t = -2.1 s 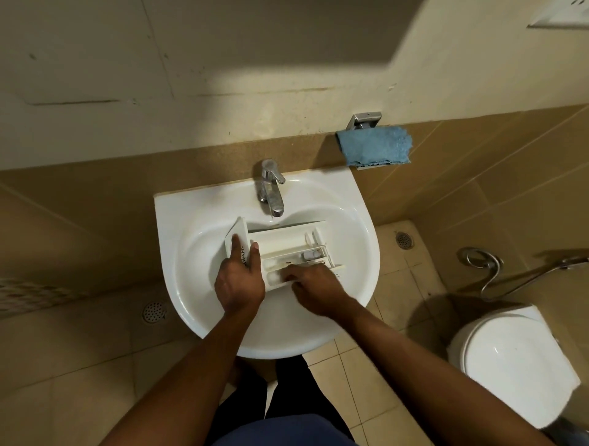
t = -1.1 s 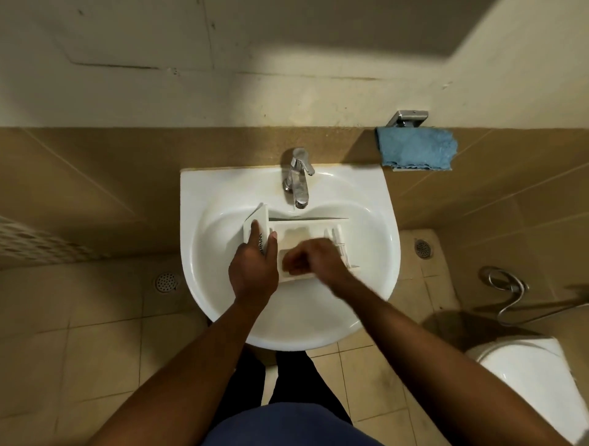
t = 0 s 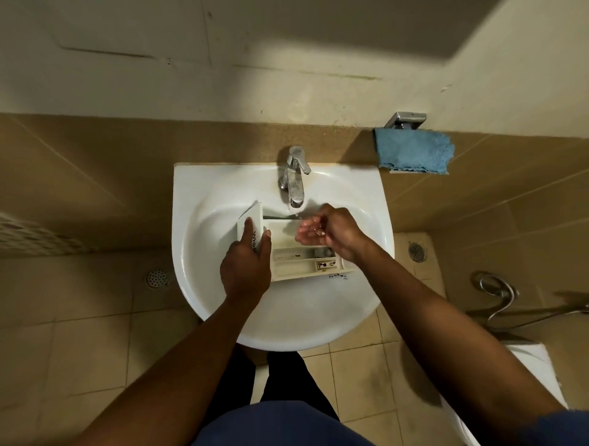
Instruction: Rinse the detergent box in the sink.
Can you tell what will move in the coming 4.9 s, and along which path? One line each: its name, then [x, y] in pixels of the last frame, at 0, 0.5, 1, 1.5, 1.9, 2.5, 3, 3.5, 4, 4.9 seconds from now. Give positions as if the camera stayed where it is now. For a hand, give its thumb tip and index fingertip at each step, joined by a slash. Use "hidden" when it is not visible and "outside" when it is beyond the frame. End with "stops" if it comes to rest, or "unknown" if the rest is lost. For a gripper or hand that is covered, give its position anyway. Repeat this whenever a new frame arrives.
right hand: [318, 217]/[306, 227] [337, 270]/[333, 275] [314, 284]/[312, 279] [326, 283]/[320, 273] [302, 204]/[295, 208] [318, 223]/[310, 230] [330, 274]/[320, 272] [330, 281]/[321, 273] [342, 261]/[341, 267] [299, 196]/[277, 197]

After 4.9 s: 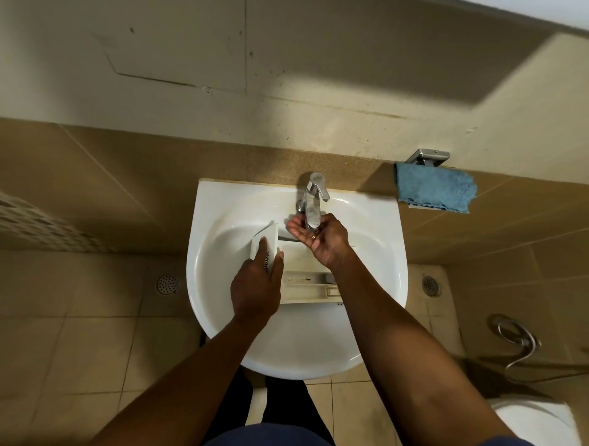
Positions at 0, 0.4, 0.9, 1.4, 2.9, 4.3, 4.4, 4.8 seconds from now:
right hand: [315, 220]/[293, 219] [319, 226]/[299, 232] [339, 284]/[331, 293] [337, 302]/[336, 299] [314, 221]/[293, 218] [349, 297]/[350, 307] [335, 300]/[339, 310] [329, 310]/[329, 305]

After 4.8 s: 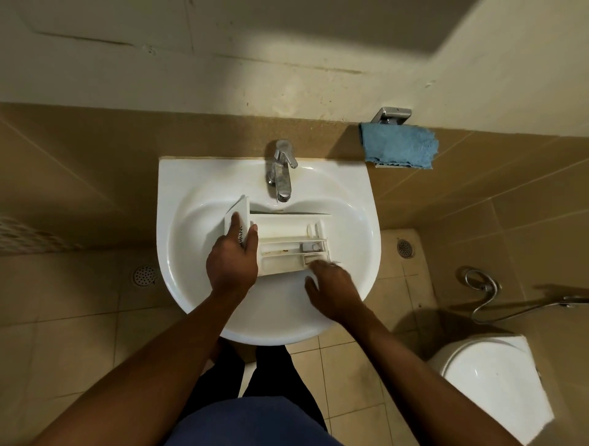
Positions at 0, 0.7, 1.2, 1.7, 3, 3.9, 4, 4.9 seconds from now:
right hand: [307, 277]/[307, 273] [322, 271]/[315, 265] [283, 190]/[263, 190] [285, 193]/[265, 191] [320, 246]/[309, 258] [306, 274]/[307, 275] [313, 273]/[307, 266] [279, 185]/[260, 189]

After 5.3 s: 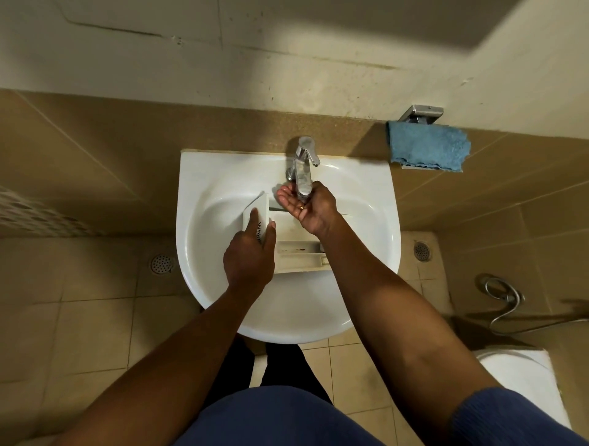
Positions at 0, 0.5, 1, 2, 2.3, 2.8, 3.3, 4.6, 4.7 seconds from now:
right hand: [304, 189]/[284, 187] [317, 201]/[300, 203] [339, 245]/[327, 258] [327, 261]/[329, 258] [325, 262]/[327, 258] [327, 260]/[328, 264] [329, 253]/[335, 250] [310, 203]/[293, 207] [325, 218]/[309, 226]

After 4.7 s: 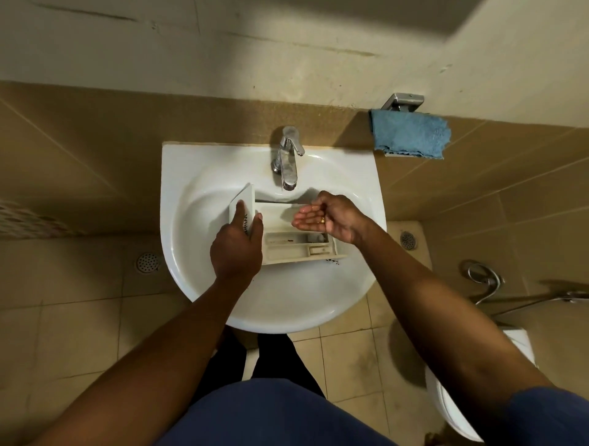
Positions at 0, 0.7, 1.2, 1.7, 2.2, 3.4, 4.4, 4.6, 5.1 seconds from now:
right hand: [312, 208]/[297, 216] [335, 245]/[338, 260] [329, 265]/[321, 256] [329, 264]/[328, 263] [329, 239]/[326, 246] [287, 176]/[271, 186] [345, 257]/[335, 251] [308, 273]/[311, 257] [316, 271]/[313, 257]

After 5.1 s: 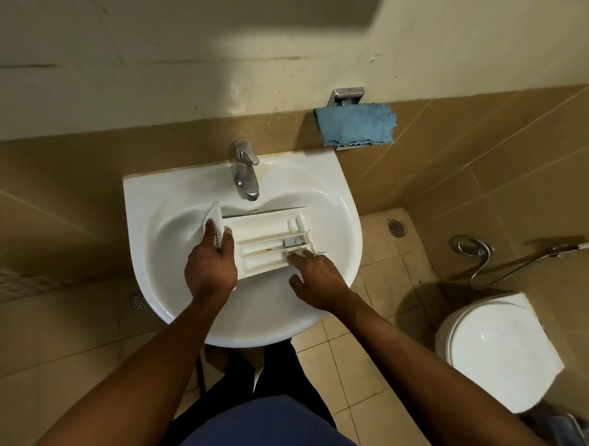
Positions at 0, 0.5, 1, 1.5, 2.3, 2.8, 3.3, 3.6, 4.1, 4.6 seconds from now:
right hand: [295, 275]/[291, 261] [301, 271]/[291, 258] [306, 241]/[298, 242] [245, 182]/[225, 195] [257, 197]/[236, 207] [296, 236]/[288, 252] [292, 272]/[291, 270] [289, 261]/[290, 264] [293, 255]/[297, 253] [287, 252]/[298, 249]

